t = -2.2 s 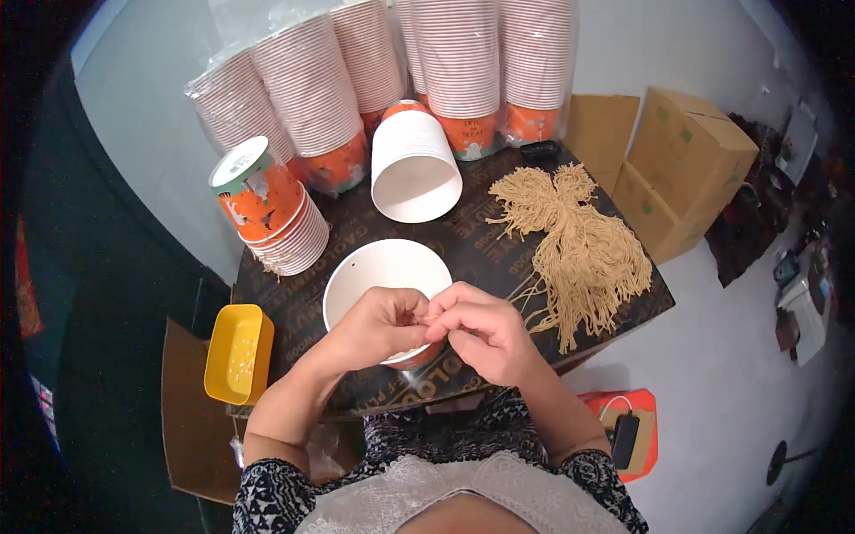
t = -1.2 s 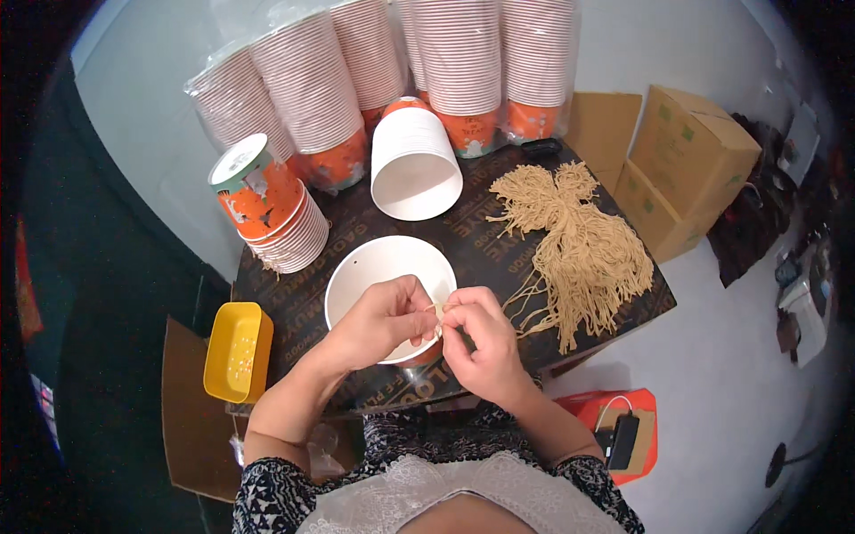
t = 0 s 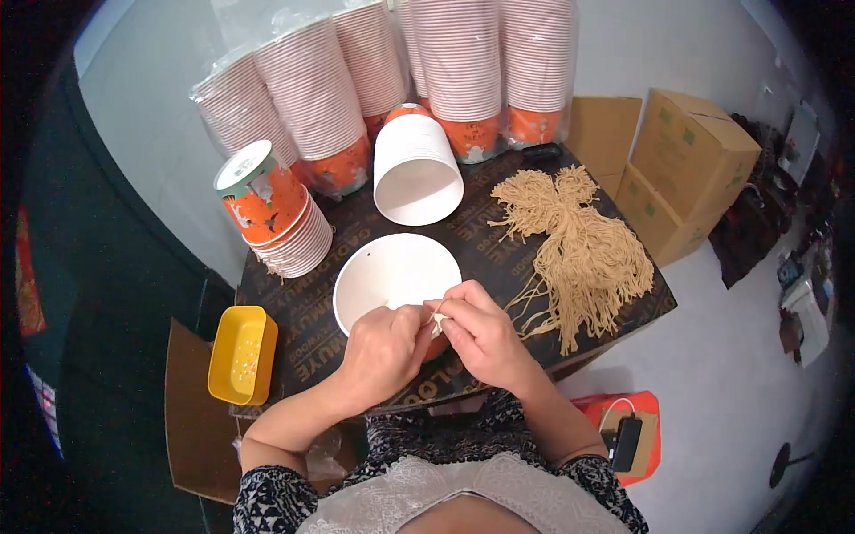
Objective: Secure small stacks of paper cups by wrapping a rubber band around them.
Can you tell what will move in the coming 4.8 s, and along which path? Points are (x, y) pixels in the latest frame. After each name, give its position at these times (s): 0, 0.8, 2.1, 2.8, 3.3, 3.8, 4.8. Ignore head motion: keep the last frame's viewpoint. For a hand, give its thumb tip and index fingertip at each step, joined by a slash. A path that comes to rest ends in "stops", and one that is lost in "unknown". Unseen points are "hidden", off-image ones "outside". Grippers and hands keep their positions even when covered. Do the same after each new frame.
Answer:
orange paper bucket with white interior: (395, 288) (395, 288) (380, 290) (386, 286) (389, 284) (380, 283) (350, 288)
tan twine strand: (518, 299) (505, 308) (501, 314) (495, 315) (461, 333) (472, 334) (433, 288)
left hand: (429, 330)/(419, 318) (417, 338)/(407, 326) (415, 334)/(410, 326) (422, 336)/(418, 330) (405, 324)/(401, 318) (394, 315)/(386, 311) (378, 334)/(379, 317)
right hand: (447, 319)/(435, 304) (430, 325)/(420, 314) (432, 324)/(430, 329) (437, 323)/(420, 331) (447, 343)/(453, 323) (484, 338)/(489, 340) (501, 281)/(491, 273)

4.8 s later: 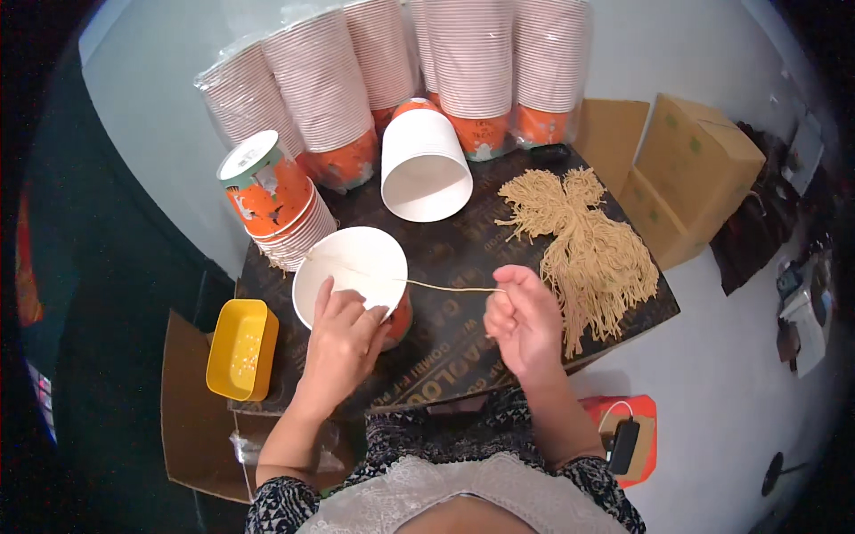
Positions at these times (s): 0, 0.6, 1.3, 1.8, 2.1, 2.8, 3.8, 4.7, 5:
tan twine strand: (441, 287) (426, 291) (428, 292) (413, 291) (412, 276) (401, 272) (401, 276) (406, 271) (392, 277)
left hand: (383, 332)/(385, 315) (448, 353)/(441, 348) (447, 358)/(441, 359) (425, 352)/(414, 358) (379, 340)/(386, 370) (330, 340)/(348, 364) (398, 313)/(400, 313) (407, 315)/(405, 322) (419, 318)/(413, 321)
right hand: (510, 282)/(500, 274) (486, 302)/(481, 292) (481, 306)/(473, 291) (437, 358)/(433, 353) (425, 328)/(433, 333) (416, 315)/(424, 319) (411, 315)/(420, 317) (429, 317)/(429, 305) (425, 293)/(414, 273)

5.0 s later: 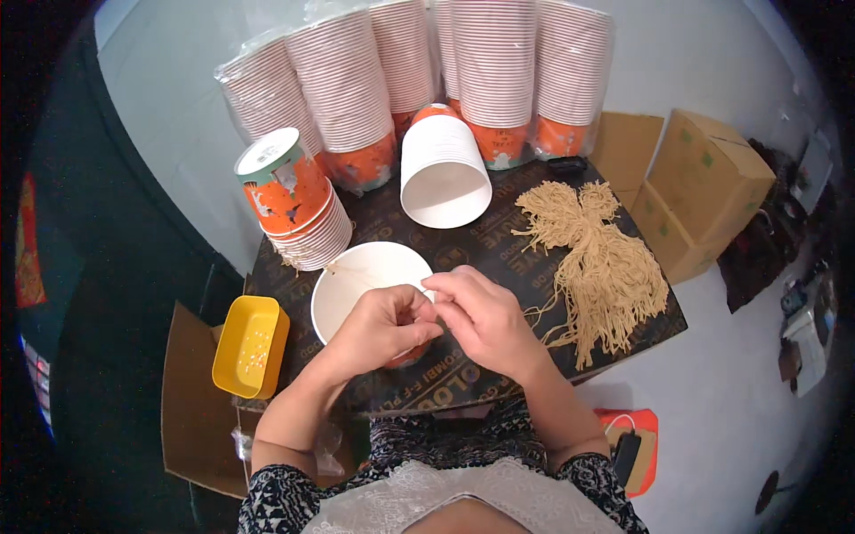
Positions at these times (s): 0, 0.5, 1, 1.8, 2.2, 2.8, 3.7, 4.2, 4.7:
orange paper bucket with white interior: (371, 279) (379, 278) (382, 277) (385, 284) (385, 284) (385, 284) (392, 277) (405, 286) (404, 285)
tan twine strand: (412, 283) (428, 261) (414, 285) (432, 295) (427, 283) (416, 286) (428, 294) (420, 295) (413, 294)
left hand: (436, 325)/(430, 327) (430, 324)/(427, 330) (434, 327)/(427, 332) (431, 323)/(421, 321) (435, 328)/(424, 327) (432, 328)/(418, 324) (415, 311)/(408, 309) (432, 338)/(426, 333) (436, 338)/(426, 328)
right hand: (445, 300)/(436, 280) (454, 314)/(454, 305) (441, 323)/(442, 313) (440, 332)/(442, 326) (445, 318)/(446, 312) (446, 316)/(430, 300) (452, 337)/(453, 333) (446, 328)/(444, 327) (444, 326)/(437, 335)

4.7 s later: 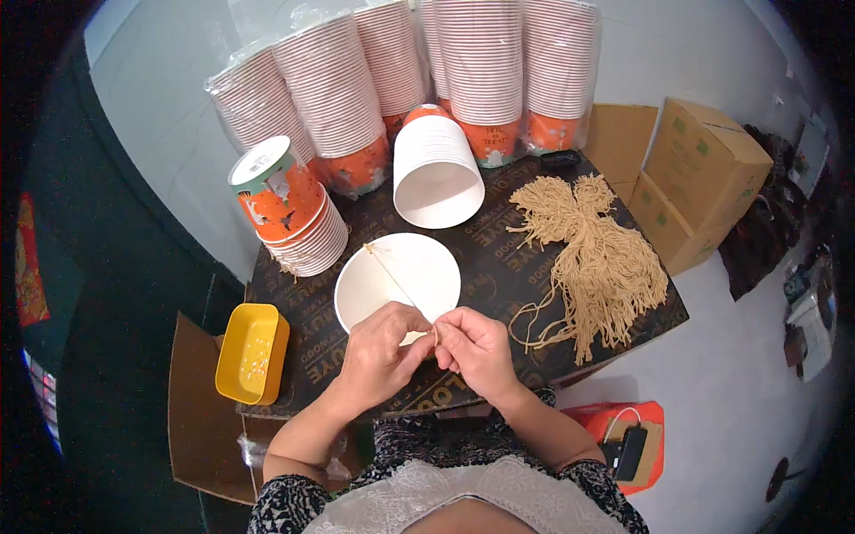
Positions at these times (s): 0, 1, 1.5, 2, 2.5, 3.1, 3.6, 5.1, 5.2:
orange paper bucket with white interior: (397, 287) (399, 291) (408, 296) (227, 251) (218, 166) (232, 174) (264, 172) (274, 186) (274, 186)
tan twine strand: (407, 295) (453, 300) (446, 301) hidden hidden (295, 185) hidden hidden hidden
orange paper bucket with white interior: (440, 194) (440, 194) (440, 194) (440, 194) (440, 194) (440, 194) (440, 194) (446, 223) (447, 241)
left hand: (431, 338)/(420, 329) (409, 336)/(402, 331) (355, 304)/(332, 297) (193, 251)/(185, 230) (269, 143)/(260, 138) (279, 131)/(260, 114) (303, 152)/(292, 142) (402, 235)/(394, 237) (397, 244)/(389, 247)
right hand: (439, 326)/(433, 336) (457, 347)/(464, 340) (455, 375)/(444, 365) (549, 346)/(539, 342) (534, 354)/(527, 348) (527, 355)/(520, 349) (526, 350)/(520, 347) (491, 219)/(502, 226) (493, 227)/(504, 238)

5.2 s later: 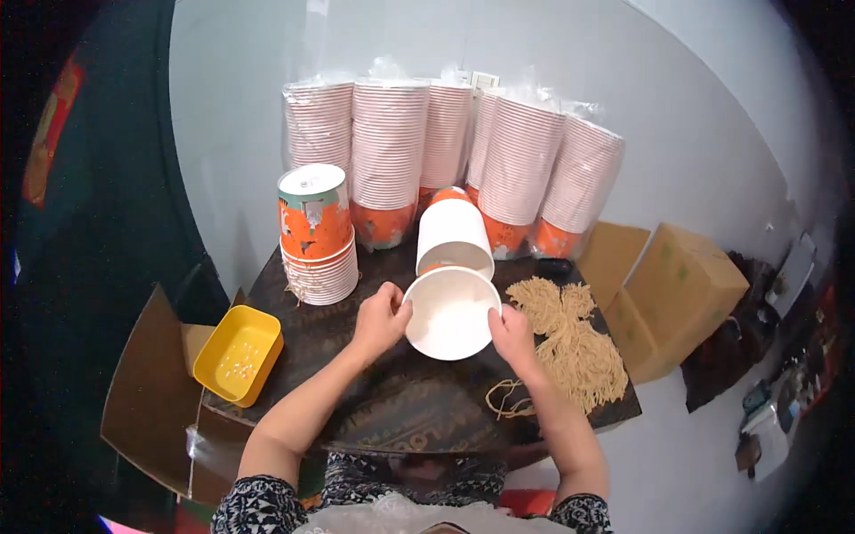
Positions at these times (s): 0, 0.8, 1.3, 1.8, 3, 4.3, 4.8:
orange paper bucket with white interior: (452, 311) (420, 330) (431, 333) (425, 345) (407, 356) (397, 352) (391, 346)
tan twine strand: hidden hidden hidden hidden hidden (513, 384) (491, 396)
left hand: (407, 302)/(398, 302) (375, 296)/(388, 288) (390, 327)/(408, 304) (397, 309)/(402, 297) (421, 393)/(419, 383) (217, 342)/(212, 339) (268, 336)/(266, 330)
right hand: (490, 310)/(495, 321) (455, 359)/(441, 392) (419, 395)/(434, 408) (421, 391)/(426, 389) (428, 402)/(425, 384) (437, 403)/(442, 387) (511, 400)/(508, 398)

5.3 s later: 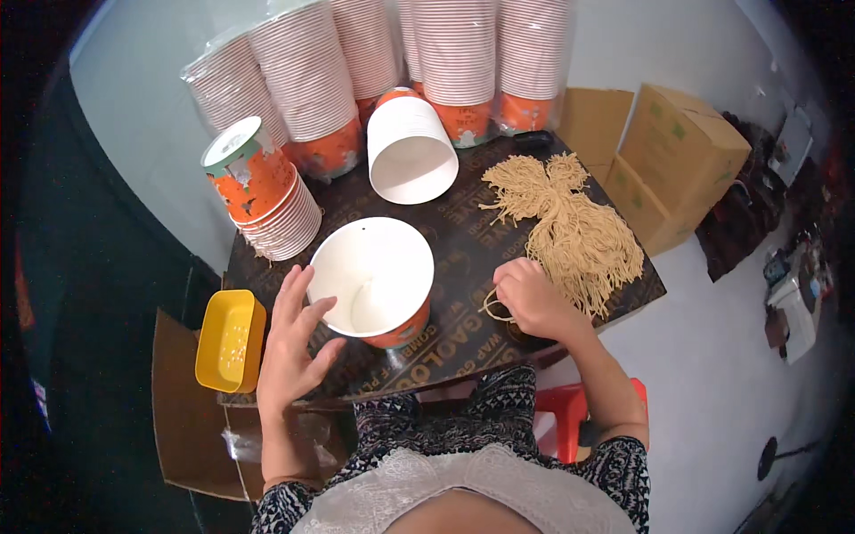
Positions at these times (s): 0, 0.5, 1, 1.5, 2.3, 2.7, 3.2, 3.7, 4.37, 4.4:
orange paper bucket with white interior: (374, 283) (374, 283) (374, 283) (374, 283) (374, 283) (374, 283) (374, 283) (357, 262) stops
tan twine strand: (486, 307) (486, 296) (478, 300) (468, 302) (481, 299) (481, 298) (483, 295) (489, 293) (491, 285) (490, 285)
left hand: (335, 344)/(330, 305) (343, 329)/(338, 314) (404, 368)/(396, 350) (390, 366)/(388, 360) (340, 345)/(340, 363) (342, 345)/(341, 362) (336, 310)/(333, 305) (387, 311)/(394, 307) (397, 295)/(396, 303) (398, 298)/(397, 306)
right hand: (502, 300)/(501, 292) (426, 345)/(428, 345) (415, 346)/(413, 327) (398, 353)/(394, 309) (406, 326)/(417, 337) (403, 322)/(414, 335) (400, 313)/(409, 325) (399, 314)/(406, 313) (421, 327)/(423, 325) (421, 327)/(421, 324)

